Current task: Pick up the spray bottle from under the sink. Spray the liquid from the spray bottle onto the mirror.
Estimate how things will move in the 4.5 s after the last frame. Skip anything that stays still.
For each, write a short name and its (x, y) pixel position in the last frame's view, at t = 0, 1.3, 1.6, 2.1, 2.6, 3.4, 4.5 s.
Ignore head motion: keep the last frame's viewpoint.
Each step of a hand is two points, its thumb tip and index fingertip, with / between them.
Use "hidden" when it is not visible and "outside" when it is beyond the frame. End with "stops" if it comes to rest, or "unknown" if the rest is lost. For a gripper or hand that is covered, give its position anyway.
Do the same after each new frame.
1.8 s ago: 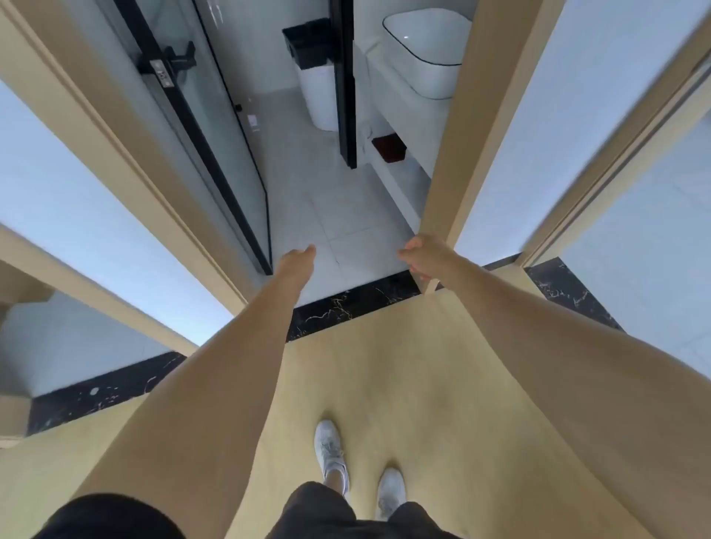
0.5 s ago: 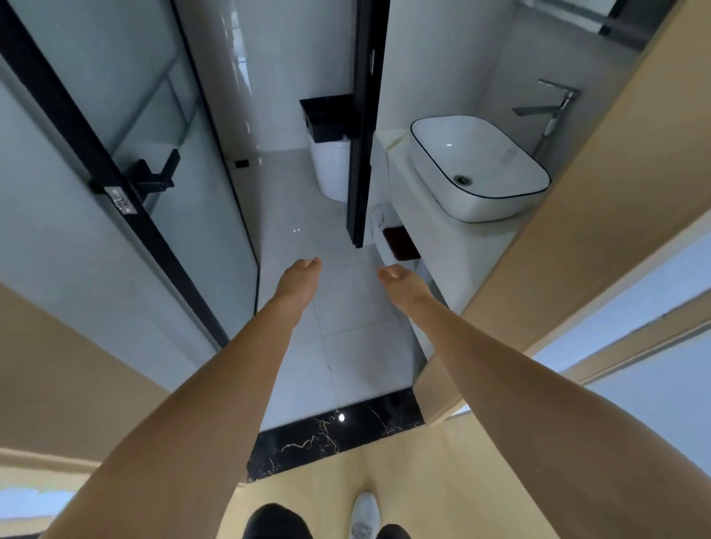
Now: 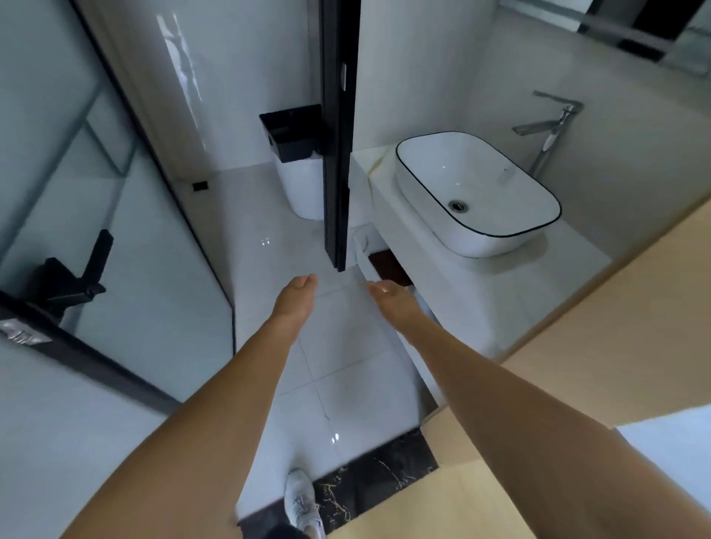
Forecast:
white spray bottle with green trigger: hidden (423, 290) (426, 291) (415, 294) (349, 273) (358, 23) outside
left hand: (312, 274)/(307, 276) (374, 280)/(379, 282) (388, 276)/(397, 279) (393, 278)/(405, 285) (334, 273)/(341, 268) (351, 37)/(344, 20) outside
right hand: (371, 284)/(375, 289) (418, 299)/(437, 306) (413, 293)/(440, 291) (407, 292)/(421, 298) (344, 271)/(352, 270) (349, 32)/(359, 16) outside

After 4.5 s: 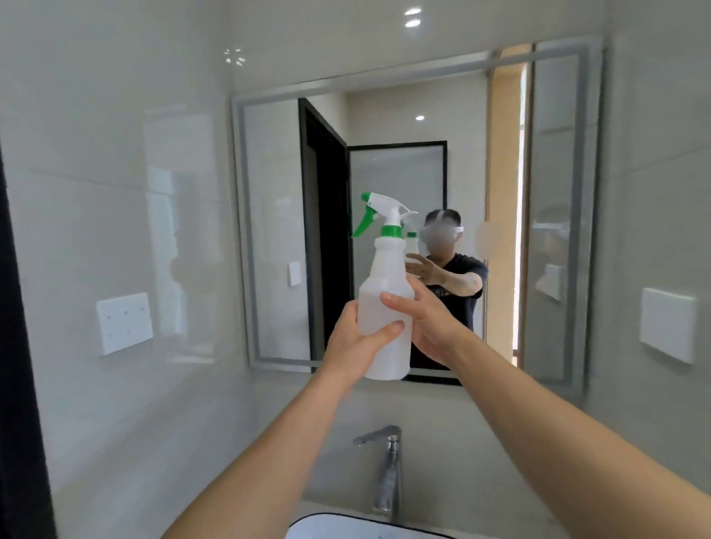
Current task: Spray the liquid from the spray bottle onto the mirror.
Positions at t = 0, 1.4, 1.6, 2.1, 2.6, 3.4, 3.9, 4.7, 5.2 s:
white spray bottle with green trigger: (386, 295) (383, 319) (381, 316) (370, 314) (370, 284) (318, 244) (269, 229) (269, 230) (295, 231)
left hand: (402, 322)/(378, 305) (359, 222)/(358, 230) (359, 213)/(354, 228) (347, 202)/(340, 229) (385, 316)/(384, 279) (343, 214)/(315, 187) (285, 188)/(269, 172) (284, 193)/(274, 176) (311, 196)/(304, 176)
right hand: (378, 297)/(376, 281) (371, 294)/(374, 285) (371, 290)/(373, 280) (358, 287)/(362, 277) (363, 249)/(375, 251) (306, 287)/(320, 249) (253, 270)/(283, 238) (252, 272)/(284, 238) (273, 273)/(303, 230)

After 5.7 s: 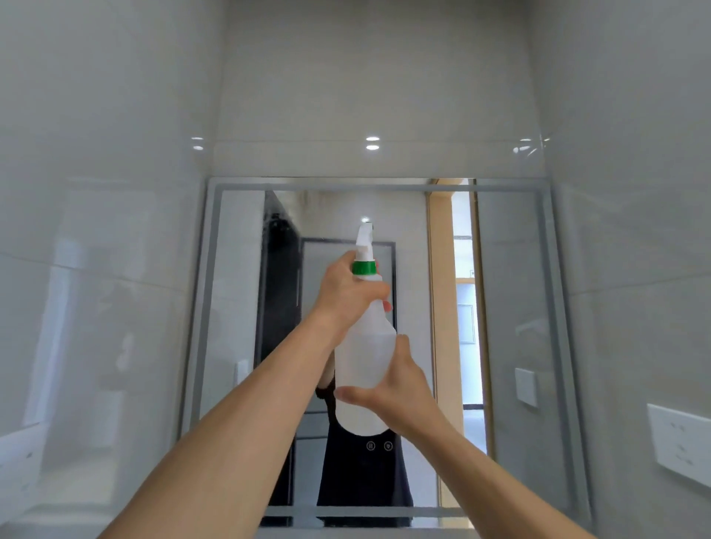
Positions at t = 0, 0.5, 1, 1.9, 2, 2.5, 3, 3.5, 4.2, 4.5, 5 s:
white spray bottle with green trigger: (364, 337) (439, 340) (499, 349) (517, 390) (505, 397) (491, 430) (423, 437) (337, 433) (231, 463) (210, 496) outside
left hand: (384, 297)/(376, 276) (460, 300)/(449, 273) (521, 311)/(512, 279) (550, 355)/(529, 319) (534, 365)/(518, 332) (522, 397)/(504, 364) (443, 394)/(432, 367) (358, 389)/(349, 355) (252, 415)/(243, 381) (238, 443)/(225, 409) (217, 503)/(208, 461)
right hand: (337, 390)/(376, 336) (411, 391)/(449, 346) (469, 397)/(511, 350) (490, 439)/(529, 391) (478, 446)/(515, 396) (465, 482)/(502, 429) (400, 496)/(432, 430) (311, 503)/(345, 426) outside/(248, 460) outside/(227, 495) outside

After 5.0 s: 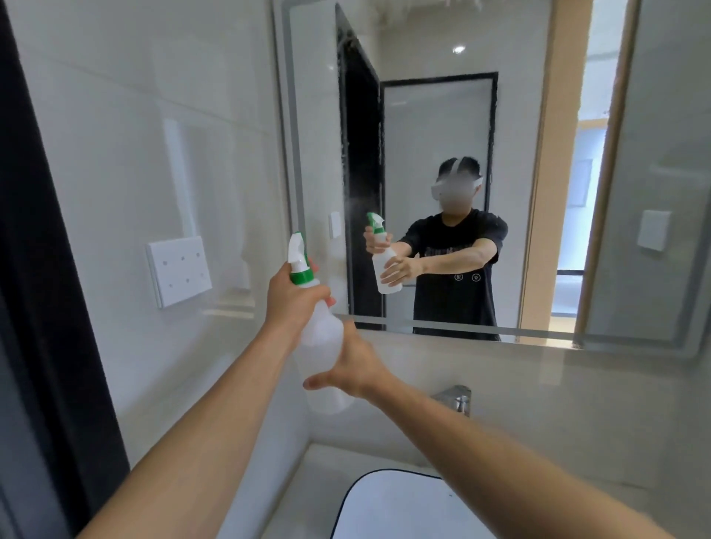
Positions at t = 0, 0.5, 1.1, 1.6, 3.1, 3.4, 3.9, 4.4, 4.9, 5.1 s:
white spray bottle with green trigger: (317, 331) (321, 382) (333, 422) (372, 386) (542, 363) (593, 363) (633, 408) (613, 464) (525, 446) (478, 435)
left hand: (329, 299)/(317, 272) (328, 351)/(321, 331) (339, 387)/(335, 367) (388, 355)/(377, 321) (572, 335)/(562, 298) (634, 332)/(619, 300) (678, 379)/(667, 344) (659, 442)/(643, 408) (548, 419)/(536, 394) (500, 408)/(490, 383)
right hand: (302, 383)/(332, 327) (307, 436)/(336, 388) (320, 472)/(348, 424) (355, 433)/(386, 388) (510, 408)/(557, 362) (555, 408)/(613, 367) (589, 452)/(652, 416) (571, 509)/(631, 478) (494, 496)/(539, 451) (455, 487)/(492, 439)

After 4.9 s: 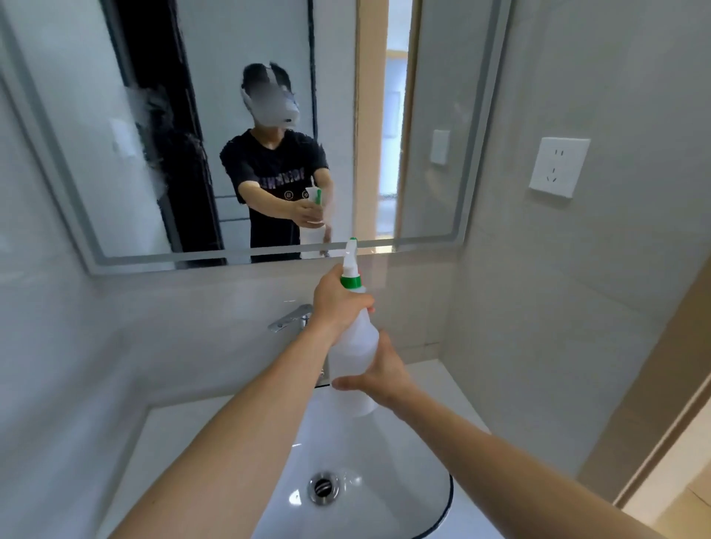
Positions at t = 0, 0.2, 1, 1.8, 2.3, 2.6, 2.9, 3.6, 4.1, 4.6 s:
white spray bottle with green trigger: (353, 335) (314, 339) (207, 354) (178, 152) (200, 96) (270, 85) (308, 94) (77, 144) (112, 168) (365, 184)
left hand: (369, 307)/(359, 290) (331, 309)/(321, 289) (222, 318)/(208, 290) (193, 96)/(168, 56) (214, 34)/outside (300, 31)/outside (341, 45)/outside (75, 84)/(42, 38) (130, 109)/(96, 54) (388, 148)/(374, 119)
right hand: (331, 384)/(364, 335) (299, 390)/(327, 338) (192, 414)/(225, 350) (165, 224)/(195, 153) (178, 171)/(213, 93) (246, 157)/(285, 85) (279, 159)/(324, 94) (72, 224)/(105, 148) (96, 244)/(136, 171) (344, 238)/(379, 187)

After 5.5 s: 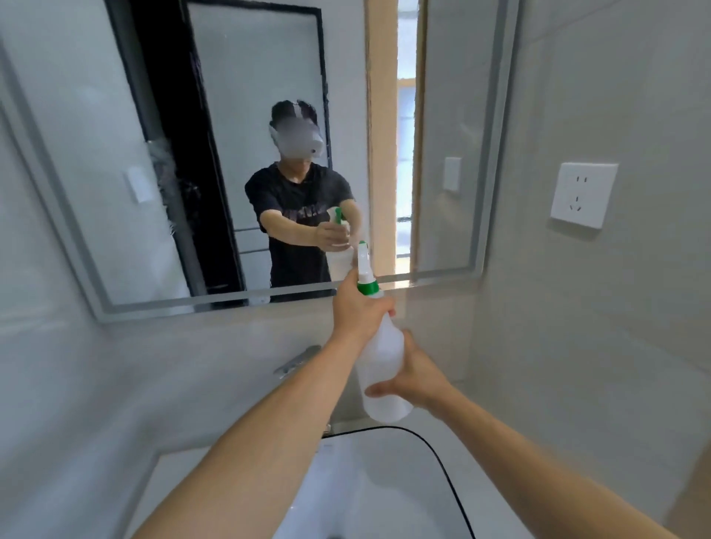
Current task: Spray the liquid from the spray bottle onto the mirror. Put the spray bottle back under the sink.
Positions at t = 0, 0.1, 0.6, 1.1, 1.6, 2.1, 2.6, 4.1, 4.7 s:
white spray bottle with green trigger: (379, 340) (356, 345) (186, 396) (152, 400) (275, 361) (437, 358) (526, 460) (542, 536) (542, 536)
left hand: (395, 308)/(379, 280) (369, 313)/(353, 285) (194, 350)/(174, 328) (159, 353)/(137, 330) (285, 327)/(271, 287) (424, 320)/(408, 301) (506, 433)/(521, 459) (497, 487)/(505, 495) (363, 406)/(358, 386)
right hand: (366, 391)/(389, 337) (346, 396)/(368, 341) (188, 459)/(210, 386) (154, 466)/(181, 391) (265, 420)/(289, 358) (417, 406)/(438, 352) (507, 505)/(532, 456) (562, 502)/(550, 479) (476, 373)/(460, 355)

